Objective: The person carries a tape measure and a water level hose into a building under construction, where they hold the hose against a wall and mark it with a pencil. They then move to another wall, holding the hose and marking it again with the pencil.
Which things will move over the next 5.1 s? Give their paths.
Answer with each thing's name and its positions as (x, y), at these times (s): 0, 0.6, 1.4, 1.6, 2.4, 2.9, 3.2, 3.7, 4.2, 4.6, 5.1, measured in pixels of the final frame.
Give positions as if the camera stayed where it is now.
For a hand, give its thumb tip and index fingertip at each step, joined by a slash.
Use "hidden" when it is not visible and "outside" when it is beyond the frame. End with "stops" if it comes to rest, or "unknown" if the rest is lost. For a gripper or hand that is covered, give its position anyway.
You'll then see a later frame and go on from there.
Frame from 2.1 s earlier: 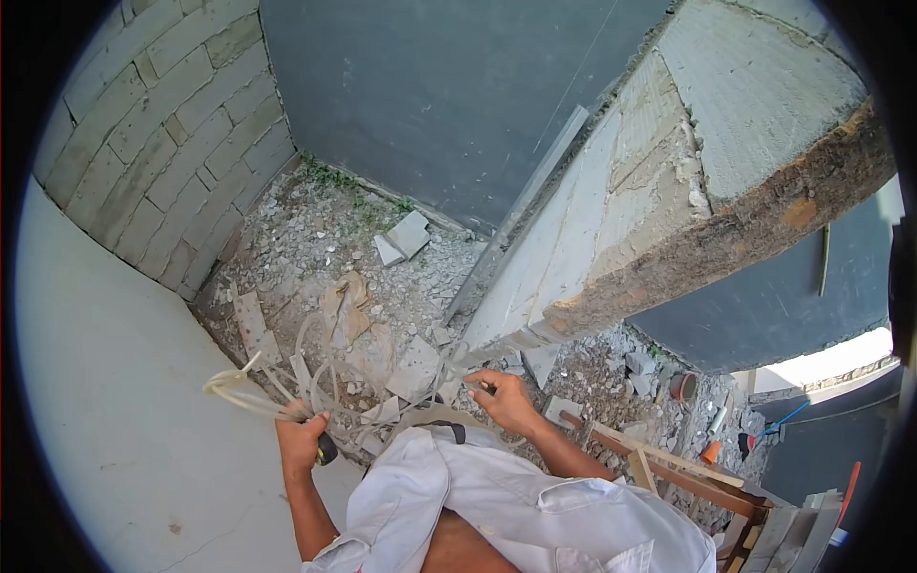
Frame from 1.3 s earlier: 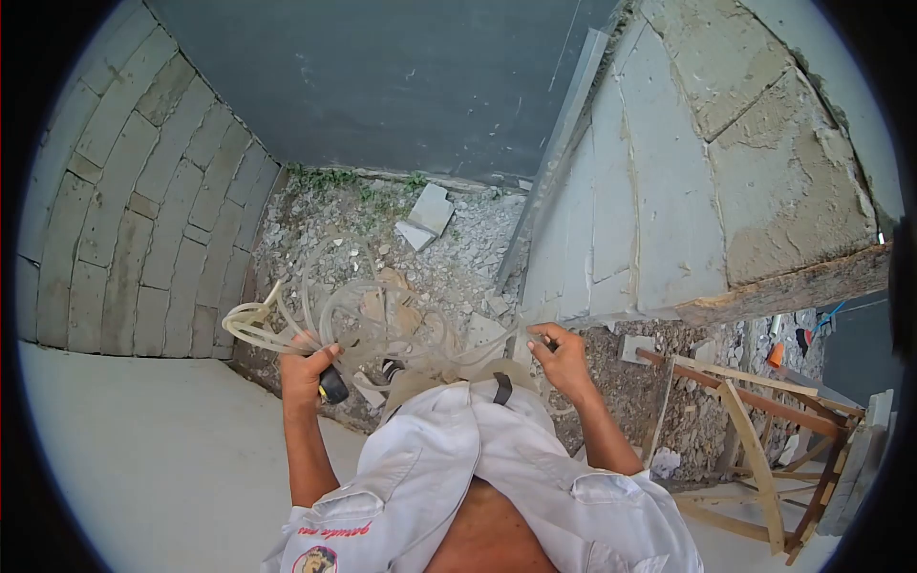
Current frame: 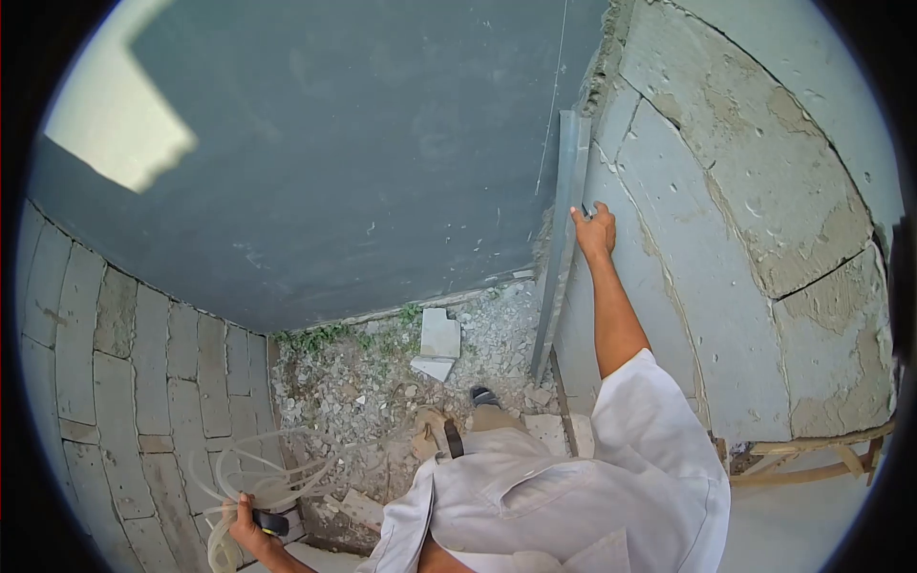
clear water level hose: (249, 487) (251, 435) (254, 462) (254, 461) (254, 442) (261, 432) (269, 418) (324, 391) (383, 393) (395, 390) (352, 397)
black and yellow tape measure: (271, 521) (266, 480) (277, 496) (274, 499) (273, 489) (282, 481) (285, 470) (334, 440) (381, 438) (392, 435) (356, 457)
dark pencil: (585, 211) (586, 211) (570, 254) (533, 232) hidden hidden hidden (473, 399) (470, 424) (474, 425) hidden
long grey metal channel: (562, 241) (562, 241) (555, 256) (517, 234) (457, 183) (470, 191) (470, 198) (482, 241) stops
left hand: (241, 497)/(236, 493) (242, 450)/(238, 445) (253, 470)/(249, 468) (249, 470)/(244, 468) (250, 455)/(245, 454) (262, 446)/(256, 445) (272, 436)/(264, 433) (335, 417)/(328, 413) (386, 421)/(383, 413) (398, 418)/(396, 409) (361, 434)/(358, 424)
right hand: (572, 211)/(595, 206) (576, 211)/(592, 209) (553, 252)/(570, 248) (516, 228)/(535, 225) (458, 172)/(474, 172) (470, 177)/(490, 172) (486, 194)/(508, 181) (482, 414)/(480, 407) (477, 439)/(480, 432) (480, 437)/(483, 432) (532, 466)/(534, 466)

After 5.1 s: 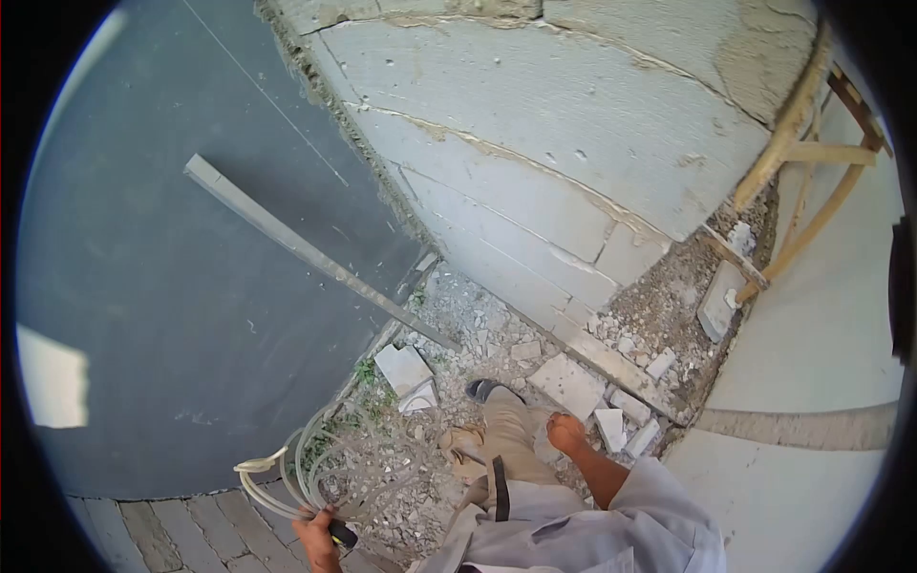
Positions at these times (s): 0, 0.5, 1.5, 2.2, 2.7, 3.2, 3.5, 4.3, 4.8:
clear water level hose: (298, 480) (322, 510) (344, 513) outside outside outside outside outside outside
black and yellow tape measure: (342, 533) (357, 559) (409, 570) outside outside outside outside outside outside
dark pencil: hidden hidden hidden outside outside outside outside (369, 571) (341, 525)
left hand: (329, 509)/(323, 501) (347, 535)/(345, 523) (405, 544)/(402, 537) outside outside outside outside outside outside
right hand: (549, 424)/(552, 421) (658, 494)/(655, 494) (658, 489)/(661, 491) outside outside outside outside outside (347, 545)/(344, 531)

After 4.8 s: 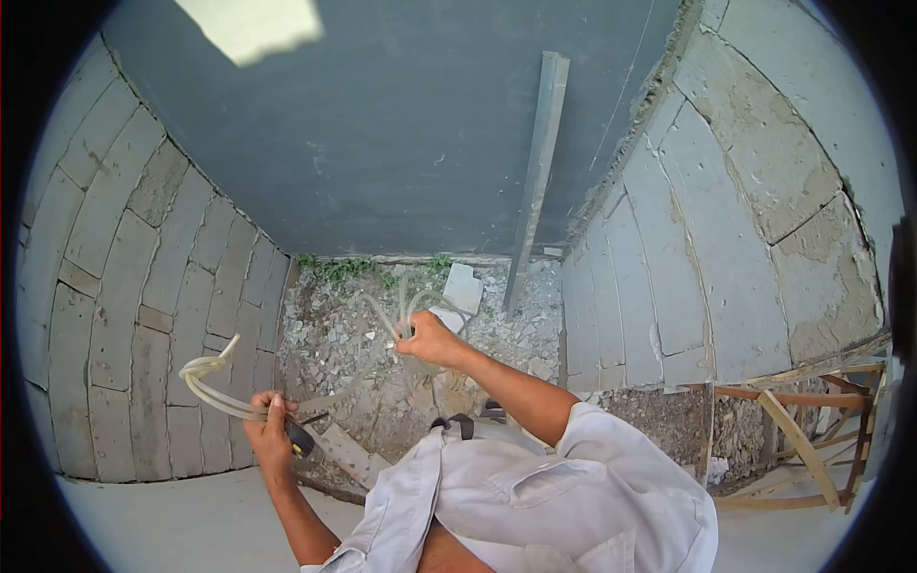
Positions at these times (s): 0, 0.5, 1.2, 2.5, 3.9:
clear water level hose: (279, 408) (213, 416) (296, 371) (355, 388) (428, 280)
black and yellow tape measure: (298, 438) (272, 460) hidden (353, 432) (400, 369)
dark pencil: (408, 331) (441, 363) hidden hidden hidden
left hand: (277, 397)/(283, 399) (249, 420)/(254, 424) (356, 421)/(343, 413) (340, 388)/(345, 394) (397, 280)/(451, 312)
right hand: (398, 346)/(401, 336) (435, 367)/(438, 366) (293, 396)/(296, 383) (367, 383)/(358, 374) (471, 250)/(479, 248)

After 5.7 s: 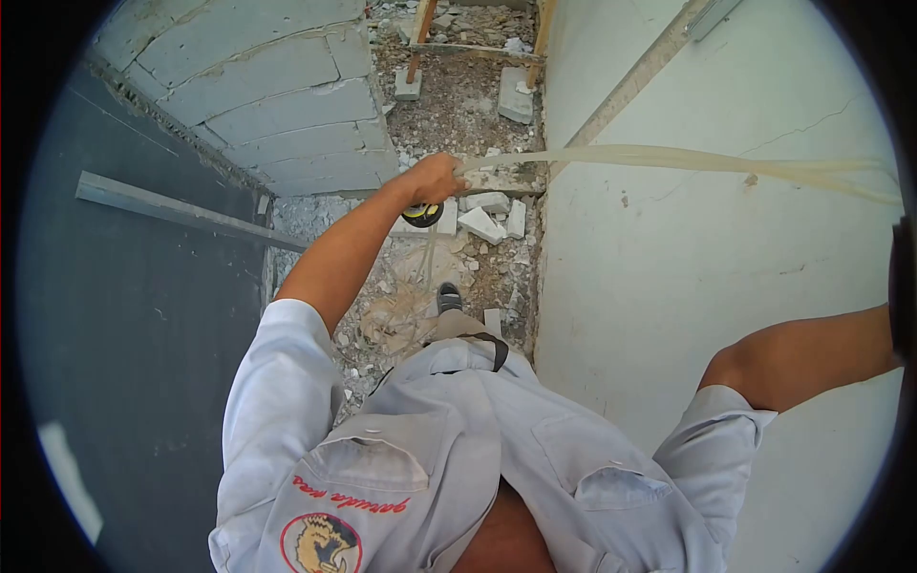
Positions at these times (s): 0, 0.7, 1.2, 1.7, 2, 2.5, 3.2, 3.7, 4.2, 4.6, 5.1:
clear water level hose: (602, 155) (718, 165) (776, 177) (804, 127) (815, 94) (833, 76) (824, 82) (827, 92) (826, 93) (828, 89) (825, 99)
black and yellow tape measure: (423, 212) (510, 192) (576, 181) (761, 113) (810, 65) hidden hidden hidden hidden hidden hidden
dark pencil: hidden hidden hidden hidden hidden hidden (847, 117) (845, 129) (843, 129) (839, 121) (821, 142)

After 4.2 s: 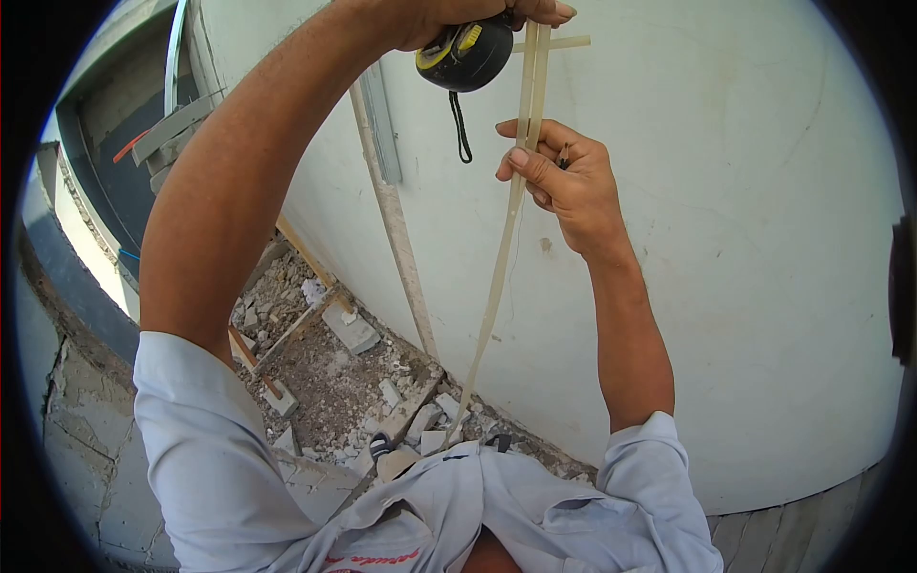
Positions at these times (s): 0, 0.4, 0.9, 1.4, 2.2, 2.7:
clear water level hose: (521, 160) (518, 144) (525, 156) (526, 175) (516, 163) (492, 139)
black and yellow tape measure: (466, 53) (456, 27) (438, 7) (423, 2) (433, 6) (456, 15)
dark pencil: (563, 158) (554, 153) (560, 197) (561, 229) (537, 226) (616, 110)
left hand: (557, 14)/(532, 22) outside outside outside outside outside
right hand: (512, 150)/(501, 137) (507, 149)/(497, 142) (519, 190)/(508, 184) (522, 222)/(509, 215) (503, 216)/(499, 208) (575, 121)/(605, 127)

